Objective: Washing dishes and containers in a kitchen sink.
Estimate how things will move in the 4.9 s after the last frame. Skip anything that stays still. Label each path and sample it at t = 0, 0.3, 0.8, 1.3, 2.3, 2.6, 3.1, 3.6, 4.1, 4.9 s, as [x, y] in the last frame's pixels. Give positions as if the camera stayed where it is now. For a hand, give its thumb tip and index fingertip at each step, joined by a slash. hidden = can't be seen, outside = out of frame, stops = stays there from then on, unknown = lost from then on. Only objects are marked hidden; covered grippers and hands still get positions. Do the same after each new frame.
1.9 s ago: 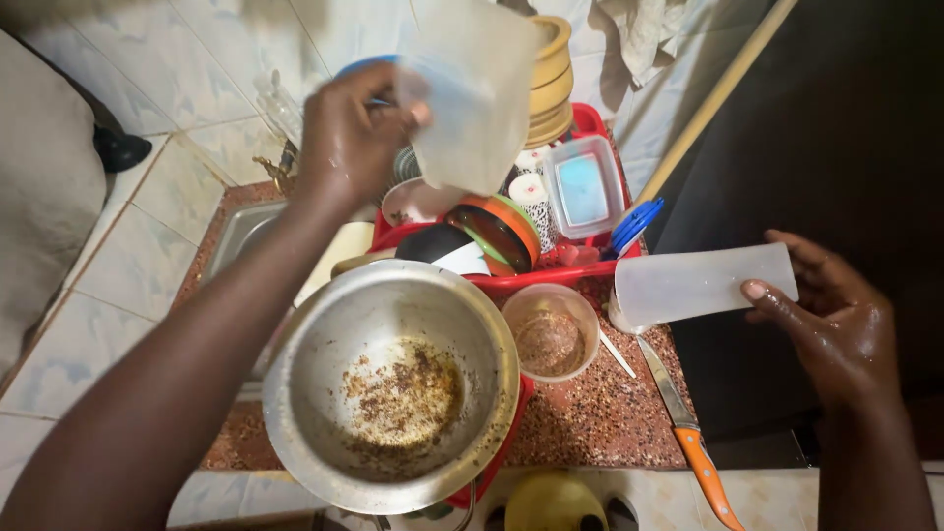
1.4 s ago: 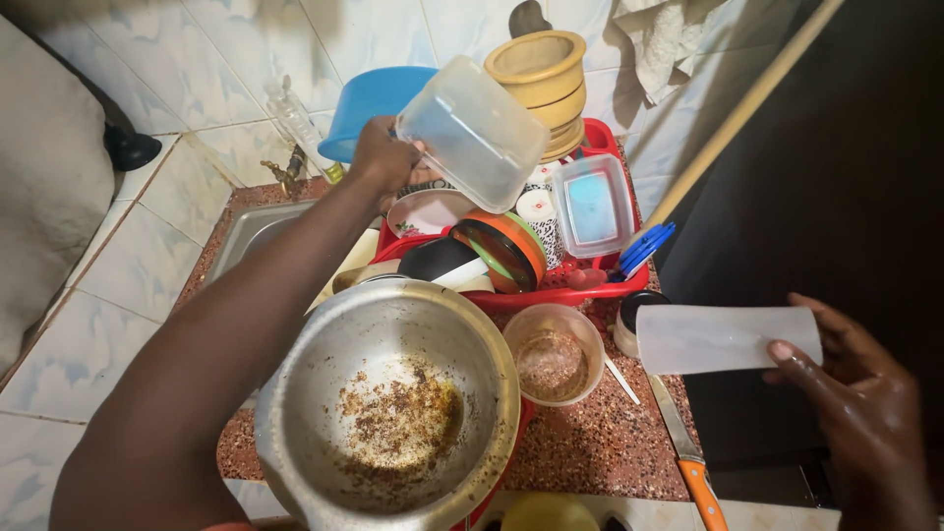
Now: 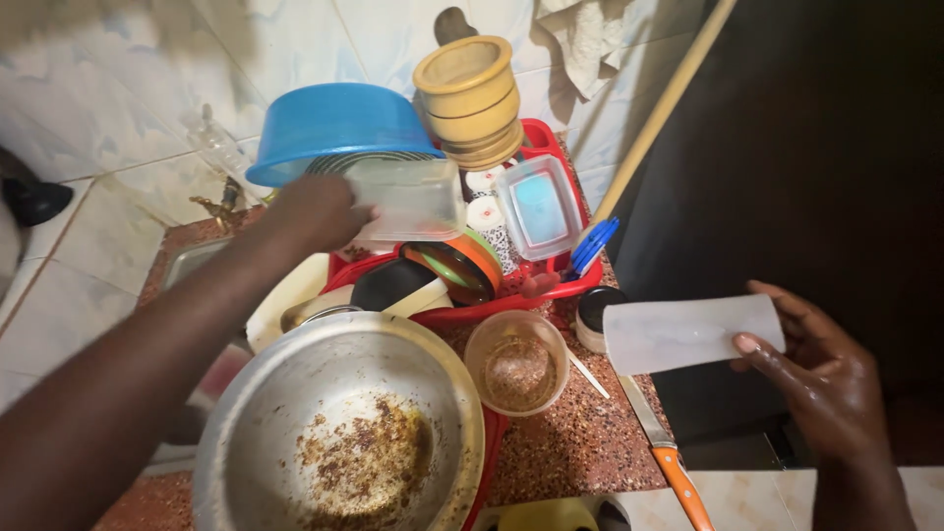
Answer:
small clear rectangular container: [538, 207] [554, 210] [534, 177] [350, 145] [318, 174] [297, 179] [294, 195] [274, 219] [283, 217] [271, 223]
frosted plastic tumbler: [693, 333] [691, 333] [729, 304] [549, 187] [546, 227] stops
metal knife: hidden hidden hidden hidden hidden [523, 102] [554, 106] [585, 109] [547, 90] hidden
left hand: [380, 213]/[344, 218] [522, 186]/[509, 169] [502, 152]/[500, 119] [287, 126]/[268, 118] [273, 166]/[247, 158] [239, 168]/[214, 167] [224, 179]/[198, 178] [208, 211]/[182, 206] [218, 214]/[191, 218] [202, 237]/[188, 241]
right hand: [737, 342]/[757, 290] [741, 348]/[764, 287] [795, 322]/[823, 258] [543, 181]/[558, 119] [501, 177]/[501, 168] [593, 79]/[564, 68] [537, 161]/[526, 134] [549, 158]/[564, 111] [544, 88]/[558, 82] [541, 100]/[554, 38]

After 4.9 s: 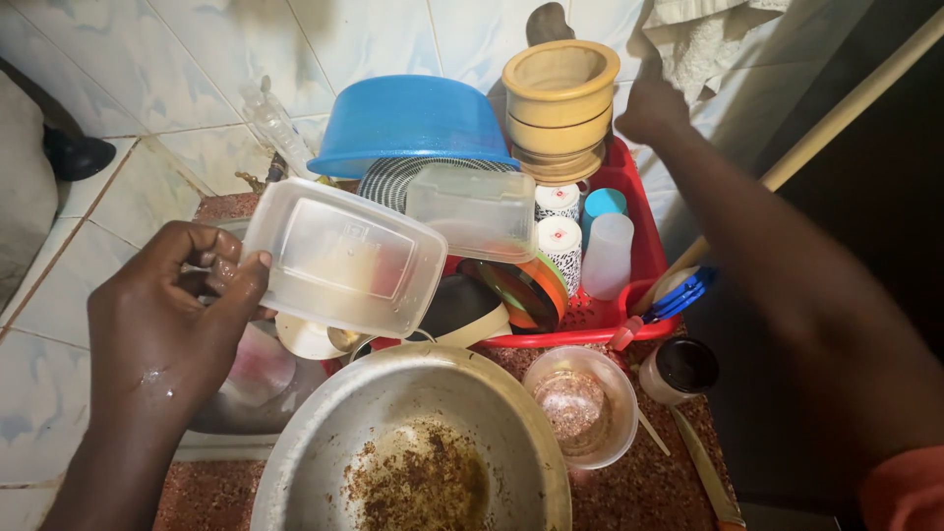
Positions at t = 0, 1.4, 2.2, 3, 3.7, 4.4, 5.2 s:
small clear rectangular container: [347, 258] [303, 255] [344, 232] [404, 276] [602, 250] [564, 140] [523, 309]
wooden mortar: [559, 109] [632, 36] hidden outside outside stops
left hand: [260, 262]/[243, 264] [205, 276]/[184, 266] [257, 248]/[280, 224] [313, 280]/[298, 257] [513, 229]/[489, 213] [487, 193]/[421, 88] [416, 209]/[418, 217]
right hand: [620, 122]/[647, 55] [662, 134]/[660, 102] unknown

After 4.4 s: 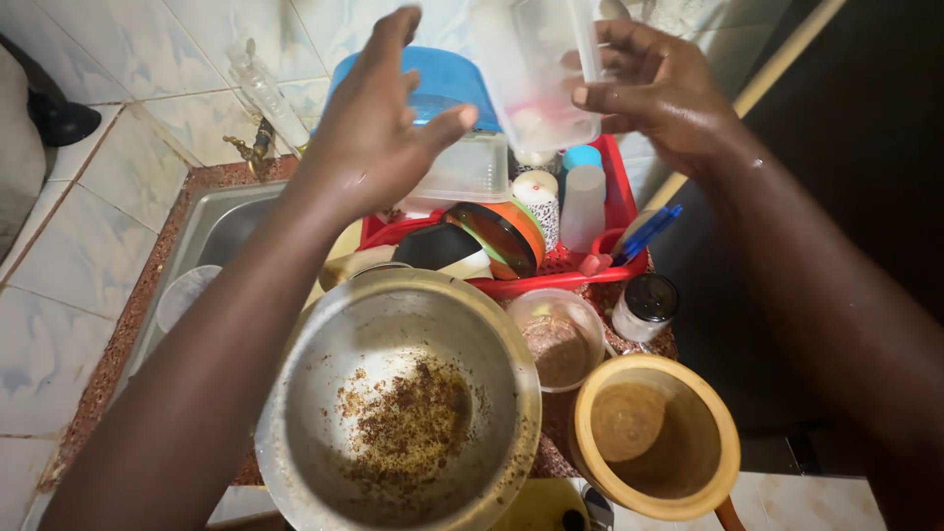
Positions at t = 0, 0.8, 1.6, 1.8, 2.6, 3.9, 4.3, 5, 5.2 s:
large clear plastic container: [462, 170] [458, 161] [453, 161] [450, 175] [443, 176] [491, 155] stops
small clear rectangular container: [538, 71] [507, 232] [453, 214] [434, 228] [439, 213] stops
left hand: [469, 118]/[408, 17] [403, 163]/[405, 172] [394, 182]/[403, 186] [397, 194]/[404, 199] [407, 220]/[415, 208] outside outside/[204, 530] [108, 372]/[130, 360] [228, 327]/[236, 333]
right hand: [578, 105]/[583, 42] [536, 263]/[499, 192] [488, 206]/[486, 182] [491, 236]/[479, 188] [472, 236]/[436, 160] outside outside [222, 523]/[231, 499] [230, 504]/[233, 483]

